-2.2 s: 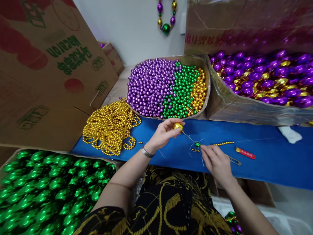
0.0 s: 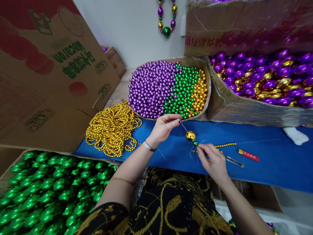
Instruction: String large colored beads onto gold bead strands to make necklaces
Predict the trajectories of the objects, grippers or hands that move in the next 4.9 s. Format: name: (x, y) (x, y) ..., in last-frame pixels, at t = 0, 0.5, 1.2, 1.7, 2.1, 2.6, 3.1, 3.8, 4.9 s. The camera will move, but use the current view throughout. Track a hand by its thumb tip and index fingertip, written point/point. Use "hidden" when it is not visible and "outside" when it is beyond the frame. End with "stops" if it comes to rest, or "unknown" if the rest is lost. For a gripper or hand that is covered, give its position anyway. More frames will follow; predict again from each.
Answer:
needle and thread with small green bead: (195, 144) (195, 144) (189, 147) (192, 140) (173, 150) (179, 146) (179, 154) (178, 149) (197, 153)
large gold bead: (190, 136) (190, 137) (188, 141) (191, 141) (172, 152) (177, 148) (182, 157) hidden (195, 155)
small purple bead: (179, 121) (179, 120) (187, 135) (189, 139) (173, 148) (178, 144) hidden hidden hidden
large green bead: hidden hidden hidden hidden hidden hidden (149, 145) (162, 144) (192, 144)
left hand: (180, 121)/(179, 117) (181, 120)/(179, 116) (188, 134)/(186, 129) (180, 132)/(179, 132) (157, 146)/(158, 143) (106, 173)/(100, 169) (149, 151)/(149, 138) (167, 153)/(162, 135) (196, 106)/(197, 109)
right hand: (199, 149)/(197, 147) (199, 149)/(196, 147) (189, 150)/(190, 147) (197, 142)/(193, 133) (176, 144)/(174, 142) (179, 144)/(178, 140) (184, 155)/(181, 152) (183, 154)/(180, 151) (201, 150)/(197, 151)

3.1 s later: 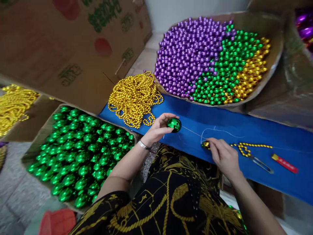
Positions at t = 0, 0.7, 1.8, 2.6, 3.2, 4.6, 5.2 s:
needle and thread with small green bead: (203, 141) (203, 136) (226, 146) (236, 142) (240, 142) (219, 134) (226, 146)
large gold bead: (206, 145) hidden (223, 148) (231, 143) (235, 144) hidden hidden
large green bead: (174, 125) (188, 127) (223, 135) (236, 128) (242, 127) (216, 135) (223, 135)
small gold bead: hidden hidden hidden hidden (244, 85) (224, 126) (227, 137)
left hand: (173, 130)/(175, 117) (193, 137)/(189, 117) (242, 90)/(241, 96) (238, 92)/(237, 94) (242, 87)/(243, 86) (221, 129)/(223, 126) (225, 139)/(230, 130)
right hand: (210, 144)/(206, 140) (208, 142)/(204, 139) (234, 144)/(227, 144) (242, 141)/(235, 140) (247, 141)/(240, 139) (218, 133)/(213, 130) (240, 133)/(230, 130)

